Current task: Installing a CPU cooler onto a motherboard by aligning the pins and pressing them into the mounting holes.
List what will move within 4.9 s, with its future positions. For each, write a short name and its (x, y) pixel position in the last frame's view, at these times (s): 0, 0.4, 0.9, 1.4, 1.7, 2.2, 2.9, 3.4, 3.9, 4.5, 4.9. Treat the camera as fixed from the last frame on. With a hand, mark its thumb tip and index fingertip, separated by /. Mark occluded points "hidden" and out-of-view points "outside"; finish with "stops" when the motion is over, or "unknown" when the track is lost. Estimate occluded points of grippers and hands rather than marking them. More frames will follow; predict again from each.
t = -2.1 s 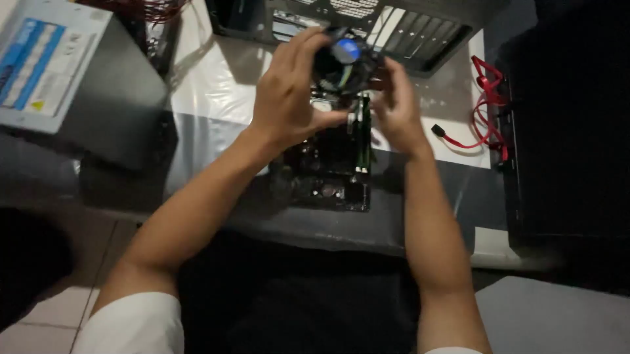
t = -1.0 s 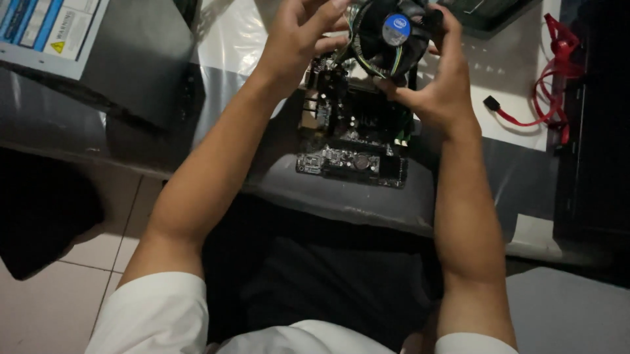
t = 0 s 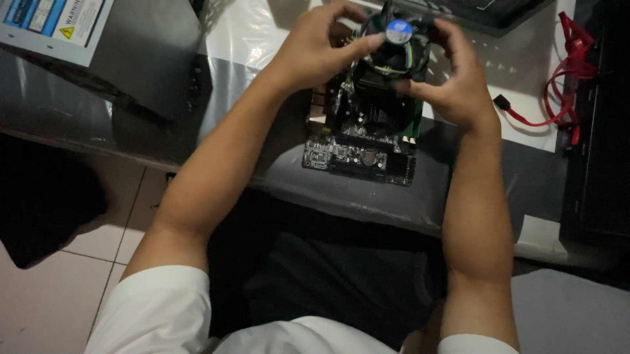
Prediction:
black CPU cooler with blue label: (395, 44) (391, 55) (390, 61) (391, 60) (390, 61) (390, 59) (390, 62) (388, 62) (391, 62) (387, 60) (386, 60)
left hand: (380, 41)/(369, 23) (373, 23)/(359, 41) (368, 20)/(343, 53) (383, 46)/(366, 11) (380, 87)/(373, 13) (366, 31)/(369, 8) (365, 48)/(365, 18) (365, 48)/(364, 20) (363, 48)/(365, 18) (352, 47)/(361, 21) (355, 32)/(359, 15)
right hand: (398, 87)/(432, 21) (391, 97)/(415, 38) (392, 106)/(419, 37) (400, 92)/(424, 25) (393, 99)/(419, 28) (390, 93)/(421, 22) (390, 89)/(416, 23) (389, 90)/(418, 23) (390, 90)/(418, 26) (387, 86)/(416, 25) (384, 98)/(417, 24)

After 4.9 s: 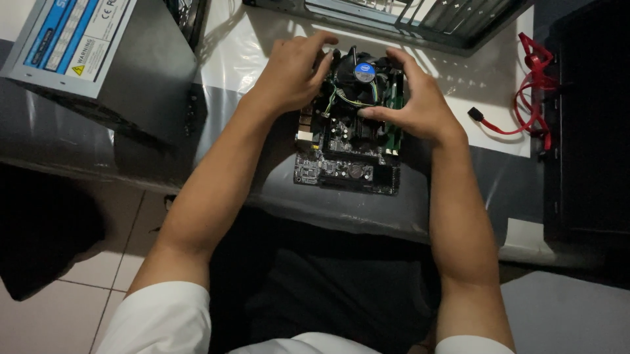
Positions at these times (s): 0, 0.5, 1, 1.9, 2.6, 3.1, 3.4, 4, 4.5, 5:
black CPU cooler with blue label: (363, 82) (368, 77) (366, 75) (363, 78) (362, 81) (361, 80) (367, 73) (390, 52) (396, 67) (395, 77)
black motherboard: (350, 129) (350, 129) (350, 129) (350, 129) (350, 129) (350, 126) (354, 121) (384, 55) (391, 56) (396, 62)
left hand: (334, 59)/(336, 45) (335, 57)/(343, 45) (329, 48)/(339, 39) (332, 46)/(337, 42) (336, 41)/(332, 45) (338, 48)/(299, 86) (347, 53)/(302, 52) (342, 38)/outside (354, 61)/(328, 11) (346, 54)/(331, 42)
right hand: (363, 116)/(388, 50) (366, 105)/(393, 47) (364, 105)/(395, 39) (362, 105)/(391, 39) (362, 114)/(389, 44) (389, 65)/(405, 105) (399, 56)/(410, 94) (429, 70)/(474, 33) (434, 79)/(480, 40) (429, 87)/(476, 41)

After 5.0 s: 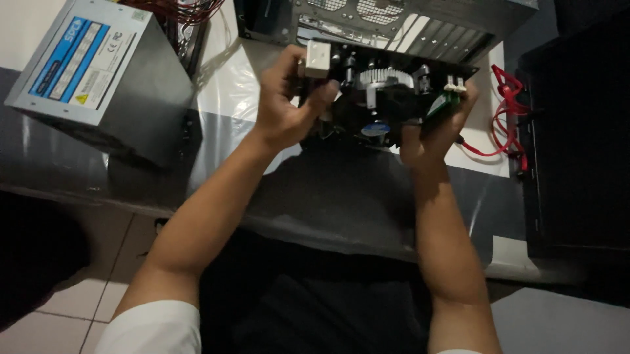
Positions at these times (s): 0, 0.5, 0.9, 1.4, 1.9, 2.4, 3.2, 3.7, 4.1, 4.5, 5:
black CPU cooler with blue label: (381, 106) (379, 113) (378, 117) (378, 113) (377, 115) (374, 121) (362, 96) (350, 95) (359, 99) (362, 110) (364, 101)
black motherboard: (381, 93) (379, 99) (378, 101) (375, 98) (375, 99) (378, 104) (371, 84) (346, 130) (349, 131) (354, 152) (351, 156)
left hand: (336, 87)/(322, 76) (337, 89)/(327, 75) (335, 89)/(326, 79) (331, 87)/(324, 78) (332, 88)/(324, 84) (326, 88)/(324, 82) (341, 103)/(315, 31) (333, 65)/(323, 73) (314, 59)/(317, 61) (326, 72)/(321, 117) (322, 59)/(334, 45)
right hand: (412, 116)/(452, 75) (409, 123)/(444, 83) (409, 112)/(439, 88) (410, 111)/(429, 101) (407, 106)/(434, 92) (402, 111)/(435, 87) (397, 104)/(443, 76) (376, 94)/(384, 106) (357, 136)/(393, 62) (343, 143)/(366, 76) (340, 133)/(380, 70)

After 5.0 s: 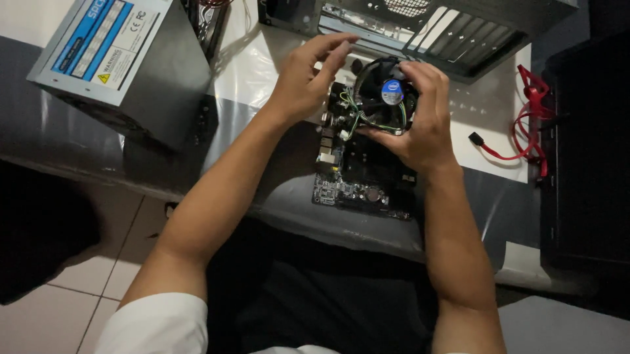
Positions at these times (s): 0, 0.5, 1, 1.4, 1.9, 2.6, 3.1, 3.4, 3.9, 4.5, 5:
black CPU cooler with blue label: (386, 96) (381, 96) (379, 97) (379, 106) (378, 99) (381, 103) (393, 100) (387, 103) (383, 106) stops
left hand: (346, 51)/(359, 37) (357, 61)/(352, 45) (369, 86)/(371, 74) (368, 91)/(377, 87) (367, 80)/(373, 83) (368, 76)/(371, 88) (359, 73)/(354, 74) (357, 74)/(350, 82) (359, 78)/(353, 82) (358, 81)/(349, 87) (362, 84)/(365, 79)
right hand: (359, 128)/(405, 66) (351, 129)/(399, 70) (430, 98)/(443, 60) (424, 85)/(416, 74) (406, 118)/(423, 60) (359, 134)/(399, 67) (374, 134)/(408, 64) (370, 138)/(401, 70) (366, 138)/(395, 71) (365, 140)/(392, 74) (367, 139)/(391, 75)

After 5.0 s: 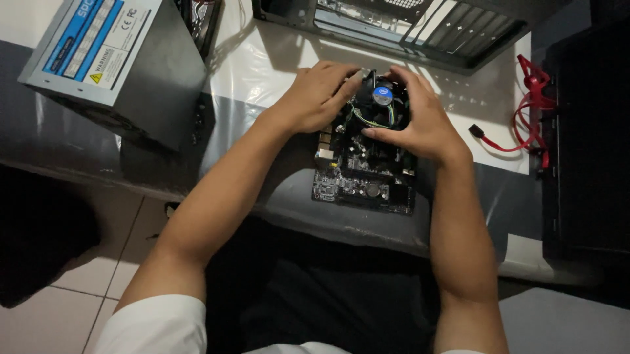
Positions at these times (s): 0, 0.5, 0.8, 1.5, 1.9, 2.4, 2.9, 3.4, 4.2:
black CPU cooler with blue label: (380, 103) (380, 104) (380, 105) (381, 103) (391, 76) (423, 90) (413, 97) (411, 102) (407, 96)
black motherboard: (367, 147) (367, 147) (367, 147) (369, 147) (376, 117) (420, 78) (411, 84) (409, 88) (407, 81)
left hand: (360, 78)/(363, 73) (361, 83)/(362, 73) (351, 55)/(328, 76) (370, 76)/(326, 95) (364, 61)/(329, 57) (370, 97)/(344, 47) (367, 101)/(342, 64) (375, 113)/(358, 50) (370, 95)/(343, 74)
right hand: (366, 134)/(389, 69) (365, 135)/(388, 71) (404, 81)/(424, 68) (400, 98)/(426, 142) (413, 73)/(437, 73) (409, 114)/(500, 54) (408, 123)/(488, 52) (404, 137)/(493, 55) (453, 128)/(484, 36)

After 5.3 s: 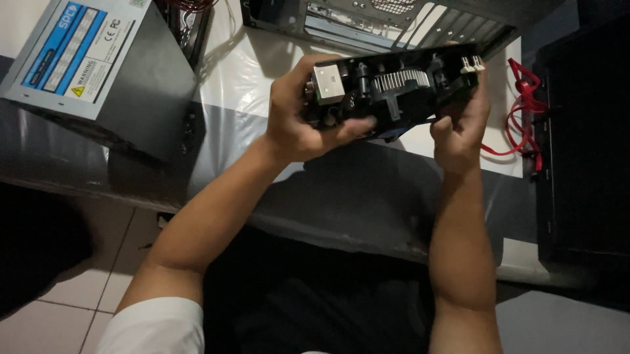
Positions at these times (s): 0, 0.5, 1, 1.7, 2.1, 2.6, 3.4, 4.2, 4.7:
black CPU cooler with blue label: (401, 103) (406, 96) (408, 97) (406, 99) (402, 93) (424, 151) (427, 154) (417, 148) (412, 142)
black motherboard: (396, 90) (400, 84) (396, 84) (392, 82) (389, 76) (405, 116) (401, 122) (395, 114) (392, 114)
left hand: (367, 123)/(340, 71) (378, 129)/(339, 68) (375, 134)/(337, 76) (371, 127)/(360, 70) (370, 106)/(349, 74) (392, 159)/(392, 128) (402, 173)/(396, 140) (386, 154)/(389, 127) (381, 145)/(381, 120)
right hand: (446, 121)/(451, 50) (448, 120)/(493, 34) (444, 112)/(445, 65) (446, 98)/(441, 62) (437, 99)/(462, 57) (405, 198)/(417, 164) (428, 208)/(416, 168) (396, 178)/(420, 122) (399, 170)/(413, 106)

